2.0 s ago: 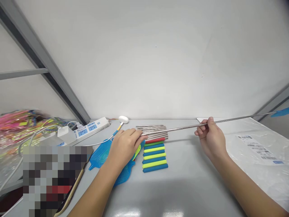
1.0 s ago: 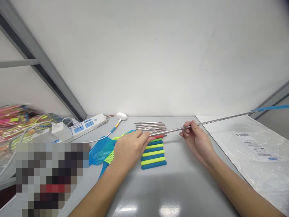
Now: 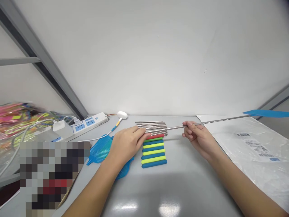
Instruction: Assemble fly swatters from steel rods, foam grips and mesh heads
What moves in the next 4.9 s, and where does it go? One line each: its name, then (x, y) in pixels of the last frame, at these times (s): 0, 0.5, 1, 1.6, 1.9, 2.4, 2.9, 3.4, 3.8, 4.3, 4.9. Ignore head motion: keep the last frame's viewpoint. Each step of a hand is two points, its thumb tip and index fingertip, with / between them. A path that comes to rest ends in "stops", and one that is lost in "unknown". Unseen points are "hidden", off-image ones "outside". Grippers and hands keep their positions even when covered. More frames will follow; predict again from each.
blue telescopic fly swatter: (203, 123) (197, 119) (192, 120) (191, 126) (186, 122) (178, 122) (176, 124) (178, 129) (181, 130) (177, 132) (176, 134)
left hand: (148, 134)/(144, 134) (139, 130)/(136, 129) (138, 130)/(135, 130) (147, 135)/(143, 135) (142, 132)/(139, 130) (137, 130)/(135, 127) (143, 132)/(139, 131) (153, 137)/(146, 139) (157, 139)/(151, 138) (157, 141)/(152, 139) (160, 141)/(158, 142)
right hand: (188, 123)/(184, 127) (198, 116)/(194, 117) (200, 115)/(197, 117) (184, 126)/(180, 126) (195, 119)/(190, 119) (211, 113)/(205, 115) (200, 116)/(196, 120) (195, 122)/(188, 127) (193, 124)/(186, 129) (185, 126)/(179, 129) (184, 126)/(180, 131)

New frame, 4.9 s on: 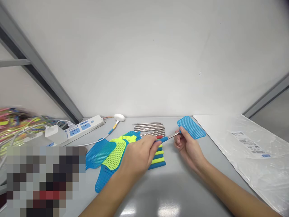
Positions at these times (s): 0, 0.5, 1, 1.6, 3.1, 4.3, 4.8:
blue telescopic fly swatter: (174, 136) (176, 131) (188, 138) (195, 141) (186, 128) stops
red foam grip: (158, 137) (158, 137) (158, 137) (158, 137) (158, 137) (161, 115) (180, 176)
left hand: (159, 144)/(157, 144) (163, 149)/(162, 152) (161, 148)/(159, 152) (158, 146)/(158, 148) (141, 144)/(143, 143) (140, 105)/(144, 109) (190, 179)/(185, 184)
right hand: (182, 127)/(178, 133) (175, 132)/(174, 137) (184, 132)/(190, 140) (191, 134)/(194, 140) (136, 126)/(137, 128) unknown

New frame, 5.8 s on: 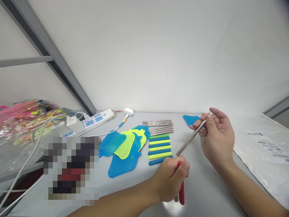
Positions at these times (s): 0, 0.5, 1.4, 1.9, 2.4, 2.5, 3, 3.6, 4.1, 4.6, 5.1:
steel rod: (194, 134) (194, 129) (197, 135) (191, 138) (189, 135) (188, 135) (186, 133) (186, 131) (180, 142) (184, 158) (184, 157)
red foam grip: (182, 184) (157, 115) (155, 112) (175, 152) (160, 128) (152, 121) (154, 118) (152, 118) (171, 194) (154, 134) (160, 134)
blue foam grip: (158, 161) (158, 161) (158, 161) (158, 161) (158, 161) (158, 161) (158, 161) (158, 161) (158, 161) (158, 161) (164, 165)
left hand: (188, 161)/(186, 178) (156, 115)/(154, 117) (154, 114)/(158, 114) (182, 153)/(173, 162) (162, 133)/(161, 135) (154, 124)/(153, 127) (154, 118)/(154, 119) (150, 116)/(151, 117) (164, 194)/(169, 188) (147, 137)/(147, 134) (158, 134)/(158, 135)
right hand: (210, 115)/(211, 111) (209, 113)/(211, 110) (206, 118)/(210, 114) (193, 129)/(198, 123) (188, 129)/(192, 121) (187, 129)/(189, 124) (185, 129)/(183, 127) (184, 130)/(182, 127) (175, 145)/(182, 149) (171, 165)/(174, 165) (174, 164)/(178, 166)

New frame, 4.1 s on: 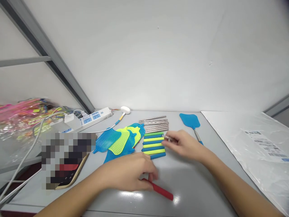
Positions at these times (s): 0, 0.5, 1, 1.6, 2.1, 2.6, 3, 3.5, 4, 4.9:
steel rod: (171, 139) (175, 156) (175, 154) (167, 135) (180, 134) (179, 140) (188, 137) (192, 133) (188, 134) (174, 137)
red foam grip: (159, 189) (146, 131) (154, 131) stops
blue foam grip: (156, 156) (156, 156) (155, 162) (159, 132) (158, 137) (161, 144) (153, 140) (172, 133) (166, 162) (165, 153)
left hand: (151, 188)/(157, 183) (138, 134)/(139, 132) (151, 132)/(152, 133) (153, 139)/(157, 131) (153, 142)/(148, 142) (167, 150)/(168, 150) (159, 142)/(158, 146) (179, 130)/(177, 140) (174, 160)/(174, 164) (173, 154)/(173, 159)
right hand: (165, 143)/(172, 146) (163, 161)/(165, 161) (165, 161)/(169, 162) (164, 137)/(161, 139) (164, 138)/(166, 135) (162, 141)/(162, 136) (188, 119)/(182, 123) (196, 111)/(187, 120) (194, 113)/(185, 123) (175, 120)/(173, 137)

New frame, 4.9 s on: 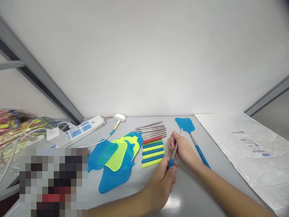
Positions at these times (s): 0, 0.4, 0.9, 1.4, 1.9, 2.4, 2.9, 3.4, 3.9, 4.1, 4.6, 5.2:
steel rod: (176, 146) (183, 150) (193, 138) (192, 137) (190, 135) (188, 136) (198, 136) (189, 142) (186, 144) (184, 140) (184, 134) (182, 138)
blue foam grip: (170, 166) (172, 168) (182, 147) (182, 146) (181, 146) (181, 144) (183, 145) (180, 153) (179, 157) (178, 154) (183, 150) (183, 148)
left hand: (176, 165)/(176, 169) (178, 171)/(179, 164) (175, 176)/(180, 177) (174, 174)/(179, 177) (174, 173)/(179, 175) (174, 170)/(178, 174) (173, 165)/(171, 160) (174, 166)/(169, 173) (174, 170)/(166, 178) (175, 170)/(168, 178) (125, 141)/(126, 142) (98, 173)/(108, 160)
right hand: (175, 129)/(175, 146) (185, 130)/(182, 147) (193, 126)/(192, 140) (189, 126)/(188, 139) (184, 127)/(184, 140) (182, 127)/(183, 141) (197, 124)/(195, 137) (189, 126)/(190, 138) (189, 126)/(186, 139) (183, 131)/(176, 141) (175, 139)/(172, 137) (171, 142)/(174, 150)

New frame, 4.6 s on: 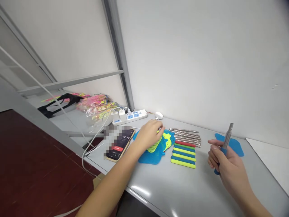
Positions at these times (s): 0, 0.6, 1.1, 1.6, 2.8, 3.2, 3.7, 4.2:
steel rod: (225, 145) (221, 148) (212, 151) (199, 144) (193, 143) (195, 143) stops
blue foam grip: (221, 160) (220, 158) (214, 161) (206, 154) (202, 154) (204, 154) (205, 154) hidden
blue mesh swatter head: (138, 136) (144, 136) (156, 118) (176, 114) (171, 118) (175, 117) stops
left hand: (165, 130)/(164, 131) (141, 144)/(148, 139) (151, 115)/(152, 114) (177, 119)/(175, 116) (176, 118)/(170, 113) (185, 124)/(184, 121) (186, 123)/(187, 122) (184, 124)/(187, 128)
right hand: (213, 145)/(209, 144) (207, 147)/(208, 157) (203, 151)/(202, 158) (197, 147)/(192, 148) (194, 149)/(190, 153) (196, 147)/(190, 147) (197, 146)/(188, 145) (199, 148)/(192, 147)

